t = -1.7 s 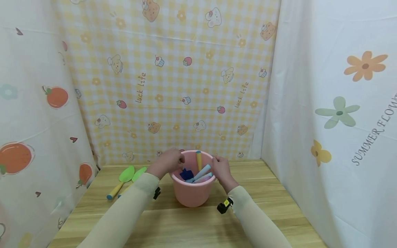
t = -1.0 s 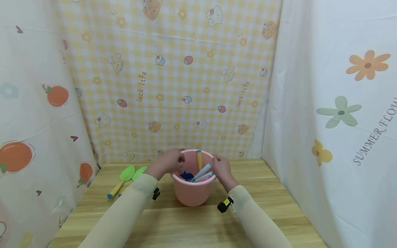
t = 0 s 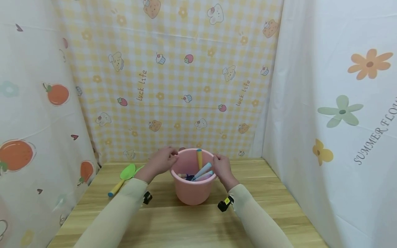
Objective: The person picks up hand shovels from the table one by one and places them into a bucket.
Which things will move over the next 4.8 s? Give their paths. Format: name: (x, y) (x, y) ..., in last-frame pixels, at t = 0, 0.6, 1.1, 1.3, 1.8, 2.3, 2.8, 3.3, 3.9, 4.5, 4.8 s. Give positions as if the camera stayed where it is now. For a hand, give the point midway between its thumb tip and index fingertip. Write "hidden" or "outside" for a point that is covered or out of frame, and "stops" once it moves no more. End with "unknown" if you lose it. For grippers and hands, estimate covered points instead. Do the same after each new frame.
left hand: (176, 157) (149, 161) (131, 174) (130, 177) (132, 180) (130, 183) (130, 184) (130, 184) (130, 184) (131, 183) (132, 180)

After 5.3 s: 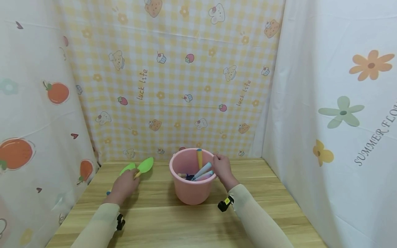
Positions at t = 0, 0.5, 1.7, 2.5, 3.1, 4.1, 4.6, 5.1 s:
green shovel with yellow handle: (140, 172) (143, 166) (152, 157) (163, 156) (170, 157) (174, 157) (176, 159) (179, 162)
left hand: (134, 175) (138, 170) (144, 161) (155, 161) (161, 160) (166, 159) (170, 161) (174, 162)

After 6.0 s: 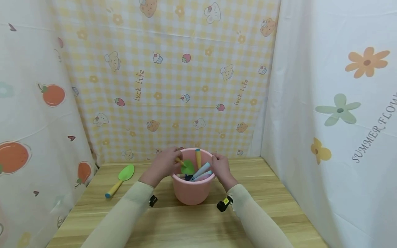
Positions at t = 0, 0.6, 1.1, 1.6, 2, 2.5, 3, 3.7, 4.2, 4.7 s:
green shovel with yellow handle: (182, 164) (184, 165) (184, 167) (185, 172) stops
left hand: (179, 163) (181, 164) (181, 166) (180, 165) (180, 164) (180, 163) (169, 157) (134, 166) (121, 176) (115, 185)

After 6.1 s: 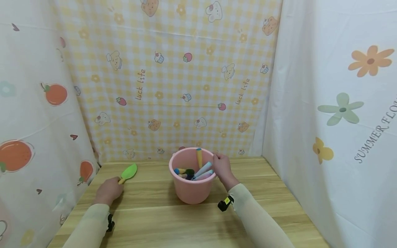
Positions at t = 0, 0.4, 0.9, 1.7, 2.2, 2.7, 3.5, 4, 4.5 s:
green shovel with yellow handle: (123, 179) (124, 179) (123, 179) (122, 176) (123, 169) (126, 163) (135, 155) (141, 153) (150, 152)
left hand: (116, 184) (117, 183) (117, 182) (116, 179) (118, 173) (120, 167) (127, 158) (133, 156) (140, 155)

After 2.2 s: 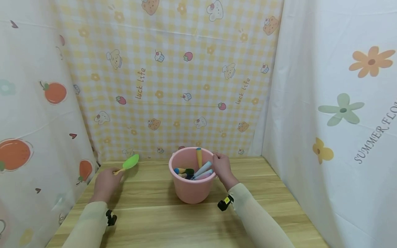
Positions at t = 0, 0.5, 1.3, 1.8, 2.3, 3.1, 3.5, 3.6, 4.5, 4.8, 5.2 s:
green shovel with yellow handle: (123, 169) (126, 162) (135, 154) (141, 152) (149, 151) (160, 150) (166, 150) (167, 151) (175, 154) stops
left hand: (117, 172) (119, 166) (127, 158) (132, 155) (139, 155) (150, 154) (156, 154) (157, 154) (166, 157) (170, 158) (170, 159)

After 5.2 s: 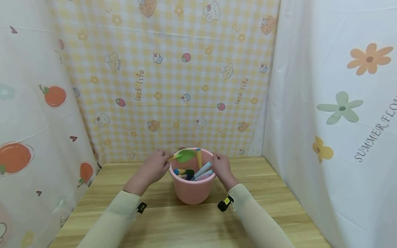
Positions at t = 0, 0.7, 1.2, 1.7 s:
green shovel with yellow handle: (177, 156) (180, 162) (185, 165) hidden
left hand: (169, 160) (174, 162) (177, 164) unknown

